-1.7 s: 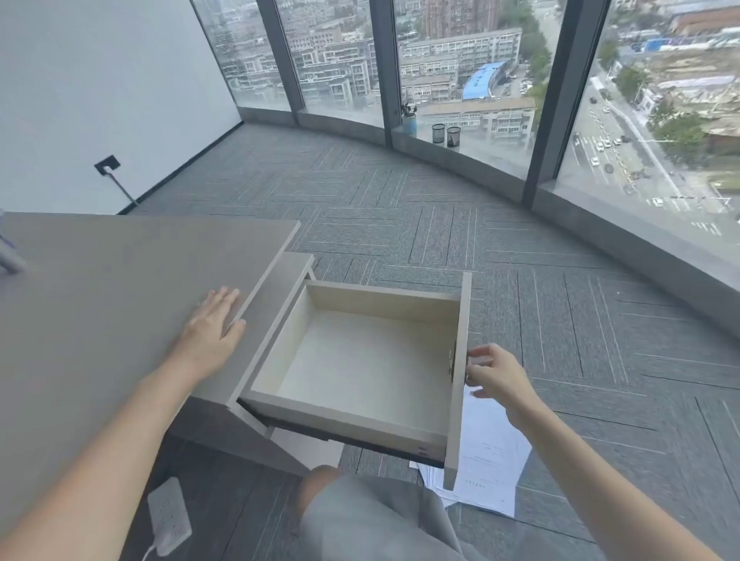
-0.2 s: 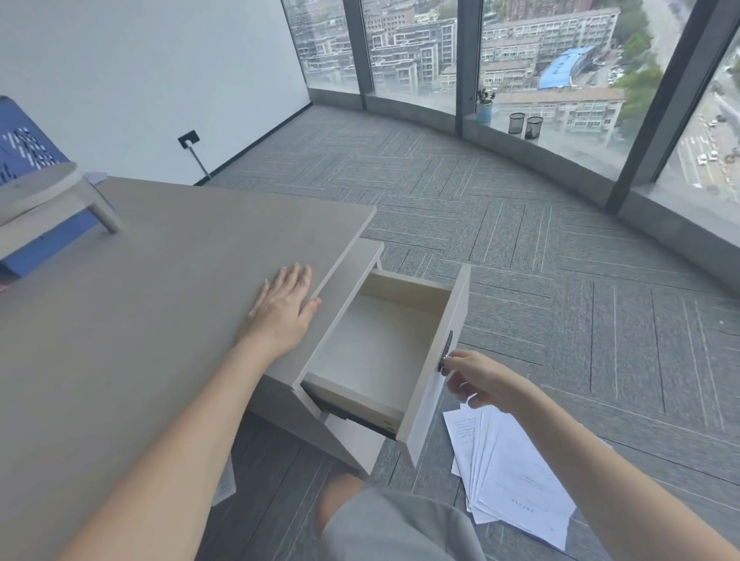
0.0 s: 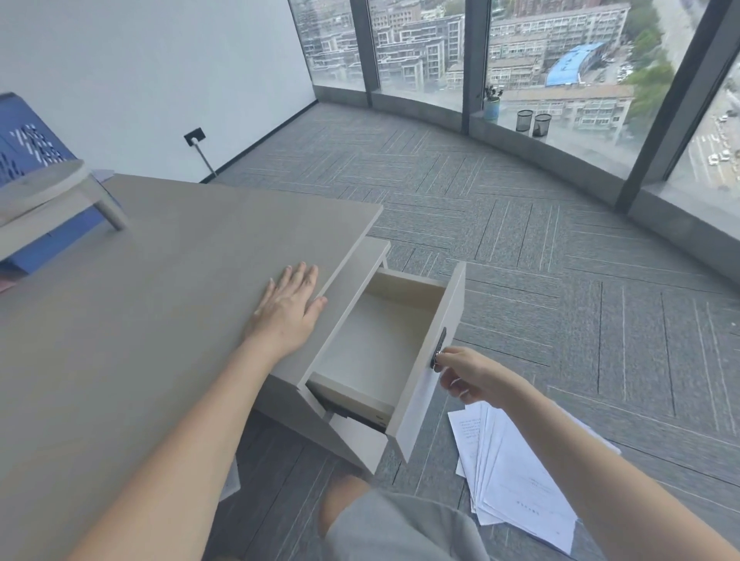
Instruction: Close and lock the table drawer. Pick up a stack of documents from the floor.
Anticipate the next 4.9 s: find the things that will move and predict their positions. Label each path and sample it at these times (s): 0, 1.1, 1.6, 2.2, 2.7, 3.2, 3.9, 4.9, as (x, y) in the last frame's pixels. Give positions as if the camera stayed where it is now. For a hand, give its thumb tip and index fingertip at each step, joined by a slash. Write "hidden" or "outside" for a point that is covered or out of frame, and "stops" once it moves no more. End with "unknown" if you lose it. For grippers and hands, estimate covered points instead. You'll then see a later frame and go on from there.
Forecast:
gray wooden drawer: (399, 353) (365, 338) (357, 324) (353, 323) stops
small metal key: (437, 363) (373, 341) (360, 334) (354, 332) stops
left hand: (319, 295)/(311, 264) (319, 294)/(311, 262) (320, 295)/(311, 263) (320, 294)/(312, 262) (320, 294)/(311, 262) (320, 294)/(311, 262) (320, 296)/(311, 265) (494, 316)/(498, 303)
right hand: (441, 363)/(440, 373) (376, 341)/(376, 350) (361, 337)/(360, 344) (357, 336)/(355, 340) (357, 335)/(355, 343) (362, 330)/(363, 337) (361, 332)/(365, 334) (610, 364)/(605, 364)

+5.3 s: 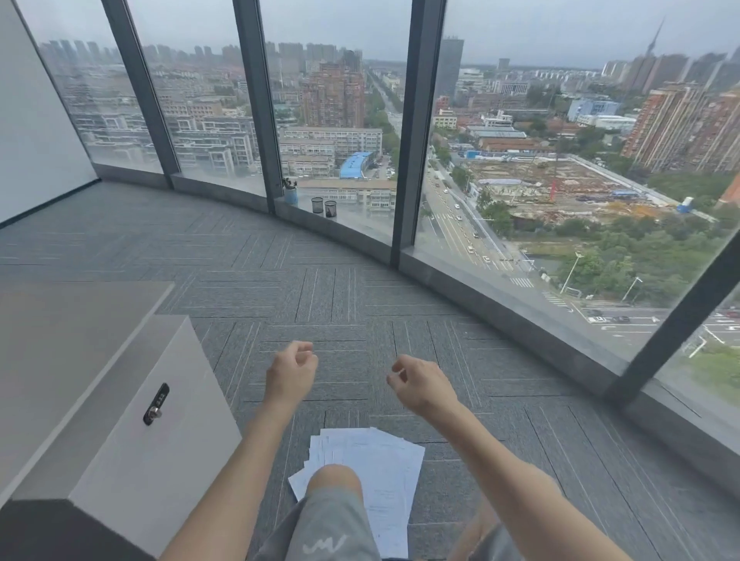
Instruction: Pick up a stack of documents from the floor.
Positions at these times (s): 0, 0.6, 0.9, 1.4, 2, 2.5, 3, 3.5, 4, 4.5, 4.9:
stack of white documents: (368, 480) (368, 480) (368, 480) (368, 480) (363, 488) (362, 484) (355, 484) (354, 488) (355, 490) (334, 383) (252, 265)
left hand: (311, 357)/(313, 348) (328, 364)/(329, 361) (321, 376)/(320, 373) (315, 432)/(313, 427) (305, 501)/(301, 505) (311, 482)/(308, 473) (311, 486)/(309, 472) (325, 482)/(313, 477) (335, 482)/(332, 467) (310, 366)/(311, 367) (211, 264)/(214, 255)
right hand: (389, 371)/(394, 368) (399, 373)/(404, 370) (389, 374)/(394, 376) (388, 421)/(392, 422) (392, 486)/(409, 476) (382, 483)/(402, 464) (373, 480)/(392, 458) (377, 482)/(394, 466) (375, 475)/(385, 472) (356, 376)/(359, 379) (287, 252)/(287, 256)

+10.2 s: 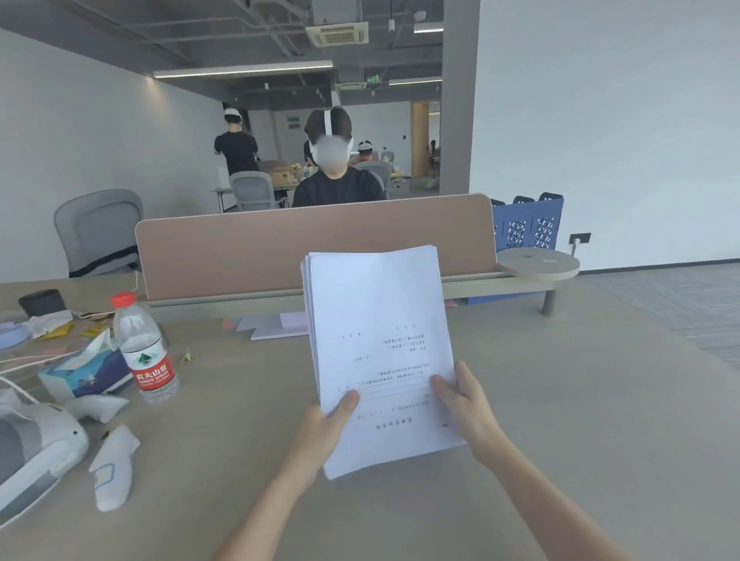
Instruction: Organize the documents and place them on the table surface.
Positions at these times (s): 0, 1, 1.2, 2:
stack of white documents: (382, 359) (591, 372) (615, 373) (618, 372)
left hand: (355, 389)/(360, 394) (537, 367)/(540, 351) (562, 367)/(565, 361) (580, 368)/(573, 366)
right hand: (433, 379)/(439, 388) (662, 387)/(634, 375) (682, 384)/(655, 373) (694, 377)/(689, 383)

